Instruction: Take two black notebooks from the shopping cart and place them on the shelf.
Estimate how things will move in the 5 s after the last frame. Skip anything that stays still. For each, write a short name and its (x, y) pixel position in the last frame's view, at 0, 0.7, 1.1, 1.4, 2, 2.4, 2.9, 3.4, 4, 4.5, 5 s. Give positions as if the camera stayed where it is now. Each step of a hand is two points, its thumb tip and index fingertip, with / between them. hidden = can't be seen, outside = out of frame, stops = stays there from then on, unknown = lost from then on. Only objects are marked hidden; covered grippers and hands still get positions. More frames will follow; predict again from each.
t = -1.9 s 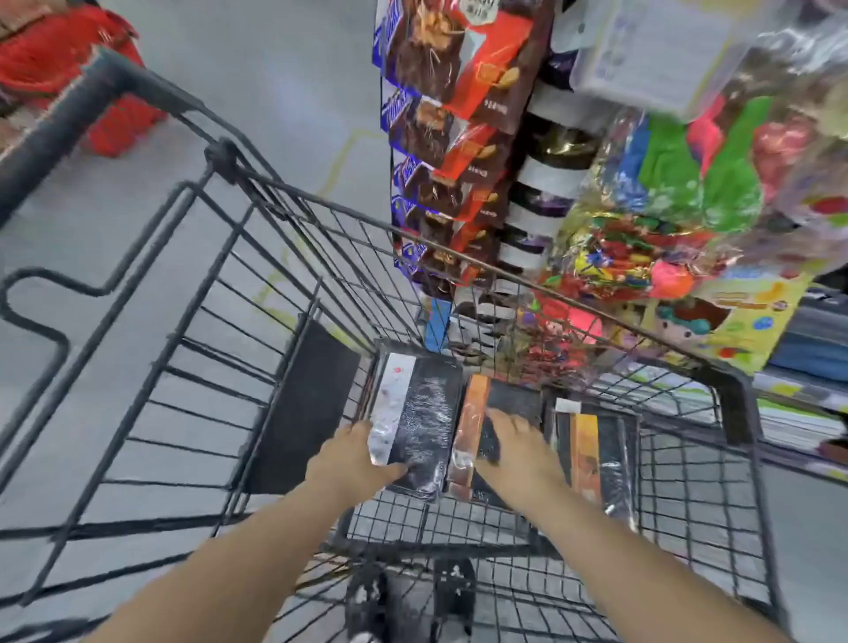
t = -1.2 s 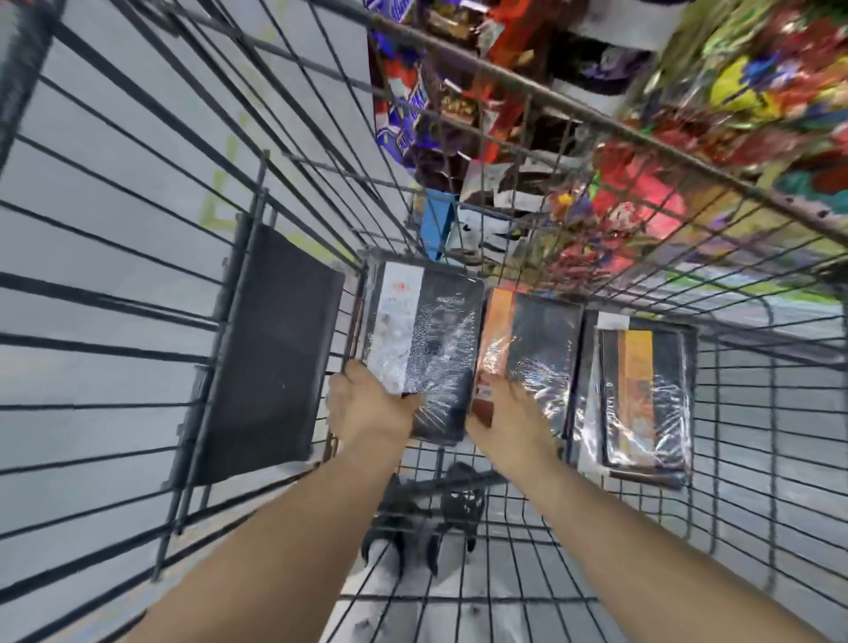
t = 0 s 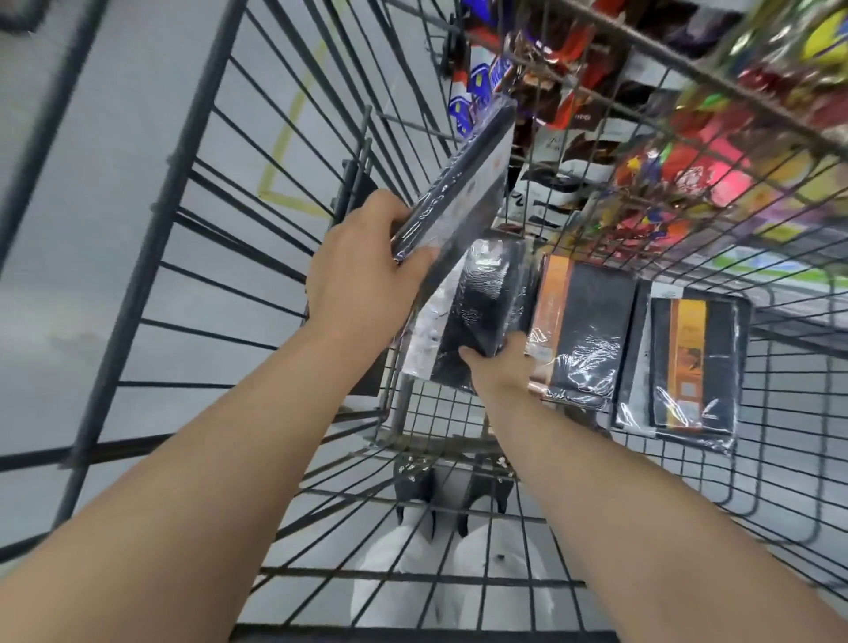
black notebook with white band: (457, 192) outside outside outside outside outside outside outside outside outside outside
black notebook with white band: (464, 312) outside outside outside outside outside outside outside outside hidden hidden
left hand: (431, 236)/(405, 218) outside outside outside outside outside outside outside outside outside outside
right hand: (462, 348)/(501, 343) outside outside outside outside outside outside outside outside outside outside

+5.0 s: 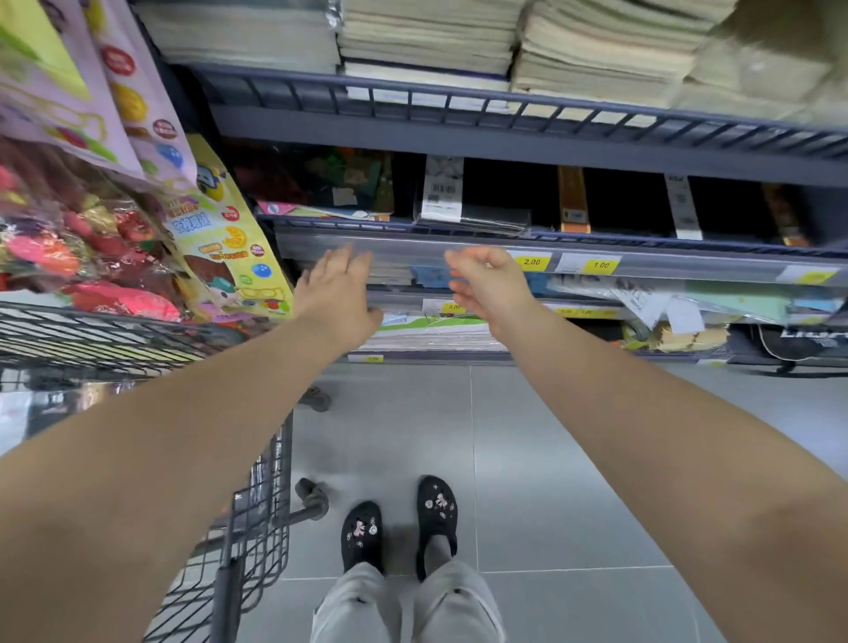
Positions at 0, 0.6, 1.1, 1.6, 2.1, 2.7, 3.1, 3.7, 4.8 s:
black notebook with white band: (15, 454) (15, 454) (15, 454) (15, 454) (15, 454) (15, 454) (15, 454) (12, 449) outside
left hand: (376, 305)/(363, 244) (158, 506)/(101, 396) outside unknown
right hand: (446, 254)/(457, 257) (275, 477)/(278, 344) outside outside outside outside outside/(33, 448) (9, 519)/(49, 466) (11, 521)/(84, 491)

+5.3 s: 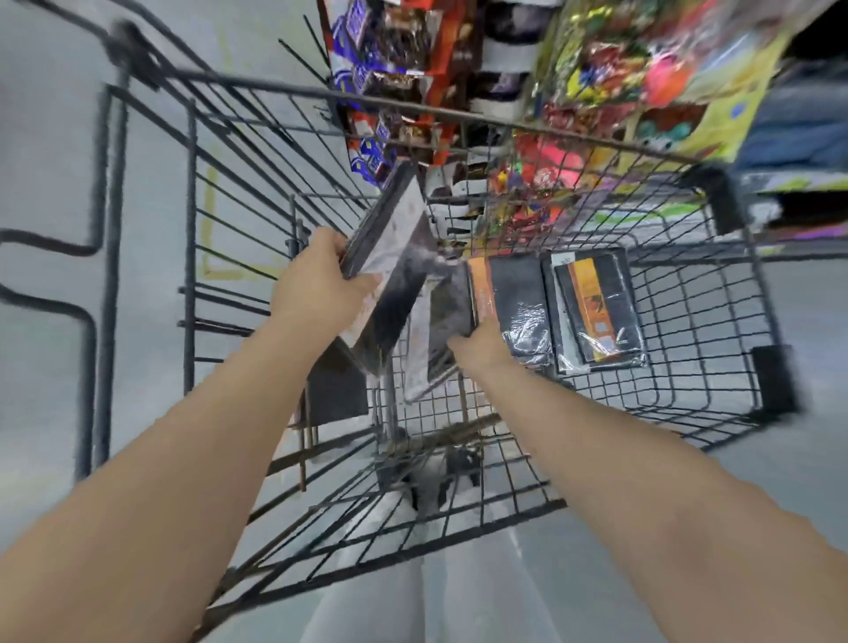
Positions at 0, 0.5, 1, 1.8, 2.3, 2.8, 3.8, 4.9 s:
black notebook with white band: (388, 265) (585, 225) outside outside outside outside outside outside
black notebook with white band: (439, 325) (710, 311) outside outside outside outside hidden hidden
left hand: (380, 264)/(342, 250) (563, 208)/(504, 200) outside outside outside outside outside/(839, 91) (829, 129)/(812, 70)
right hand: (447, 332)/(468, 330) (735, 344)/(754, 360) outside outside outside outside outside outside

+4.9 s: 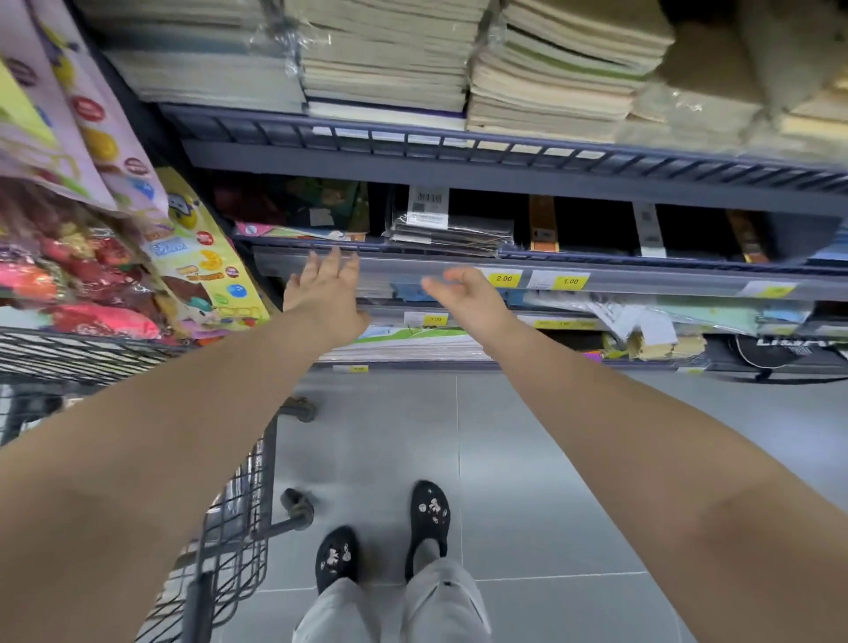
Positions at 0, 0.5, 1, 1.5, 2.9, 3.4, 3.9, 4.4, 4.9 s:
black notebook with orange band: (108, 465) (108, 465) (108, 465) (108, 465) (108, 465) (60, 453) outside outside outside
black notebook with orange band: hidden hidden hidden hidden hidden hidden (97, 468) (30, 483) outside
left hand: (363, 309)/(351, 249) (291, 432)/(288, 321) outside outside (81, 492)/(58, 487) (16, 478)/(5, 482) outside outside outside
right hand: (421, 279)/(438, 279) (387, 432)/(416, 317) outside/(75, 635) outside (108, 496)/(144, 449) (99, 514)/(147, 465) (62, 518)/(124, 499) (33, 507)/(55, 505) outside

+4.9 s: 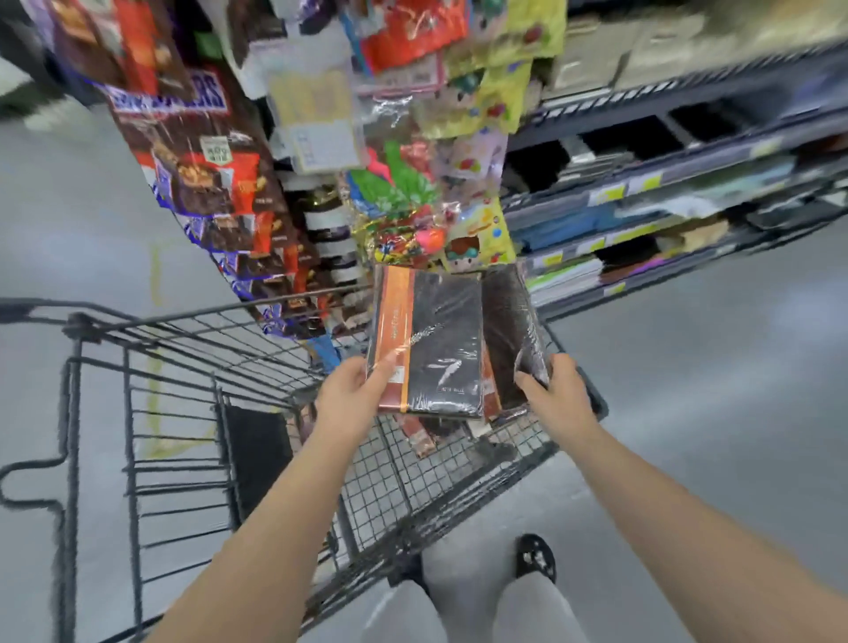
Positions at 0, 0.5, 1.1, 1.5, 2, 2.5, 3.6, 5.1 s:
black notebook with orange band: (427, 342) (736, 292) (750, 214) (691, 188) (667, 187) (678, 182) (704, 133) (679, 133)
black notebook with orange band: (510, 341) (800, 333) (845, 224) (791, 158) (683, 147) (665, 147) (646, 145) hidden
left hand: (393, 347)/(378, 378) (690, 302)/(680, 334) (719, 224)/(704, 247) (664, 202)/(662, 221) (651, 210)/(657, 225) (662, 205)/(664, 218) (646, 197)/(625, 168) (692, 308)/(632, 282)
right hand: (519, 372)/(534, 375) (802, 361)/(827, 367) outside (812, 172)/(817, 177) (701, 153)/(711, 153) (673, 163)/(665, 172) (709, 155)/(708, 165) (692, 262)/(649, 232)

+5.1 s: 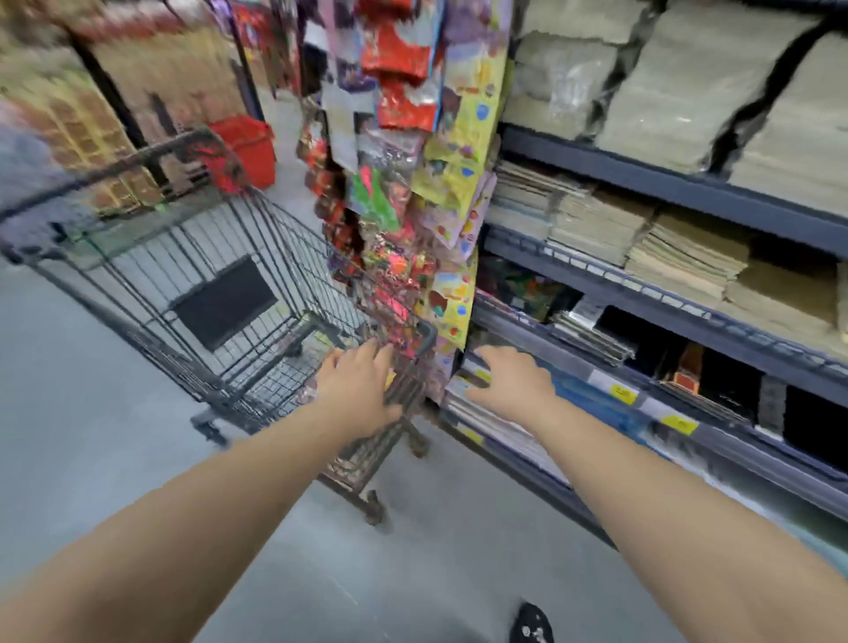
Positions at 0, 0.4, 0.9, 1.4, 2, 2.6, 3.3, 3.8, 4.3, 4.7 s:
black notebook with orange band: (336, 377) (336, 377) (336, 377) (336, 377) (336, 377) (332, 367) (289, 319) (280, 320) (262, 277) (315, 260)
black notebook with orange band: hidden hidden hidden hidden hidden hidden (334, 366) (332, 372) (308, 337) (346, 340)
left hand: (405, 401)/(389, 342) (290, 340)/(270, 283) (287, 324)/(276, 277) (278, 335)/(289, 303) (299, 365)/(295, 360) (317, 372)/(309, 370) (281, 317)/(273, 317) (274, 319)/(266, 319) (254, 272)/(248, 275) (298, 238)/(297, 245)
right hand: (459, 388)/(475, 353) (362, 345)/(370, 287) (349, 321)/(355, 279) (335, 355)/(359, 329) (320, 371)/(347, 359) (322, 384)/(342, 373) (294, 386)/(316, 375) (305, 380)/(327, 405) (304, 337)/(304, 350) (330, 340)/(331, 360)

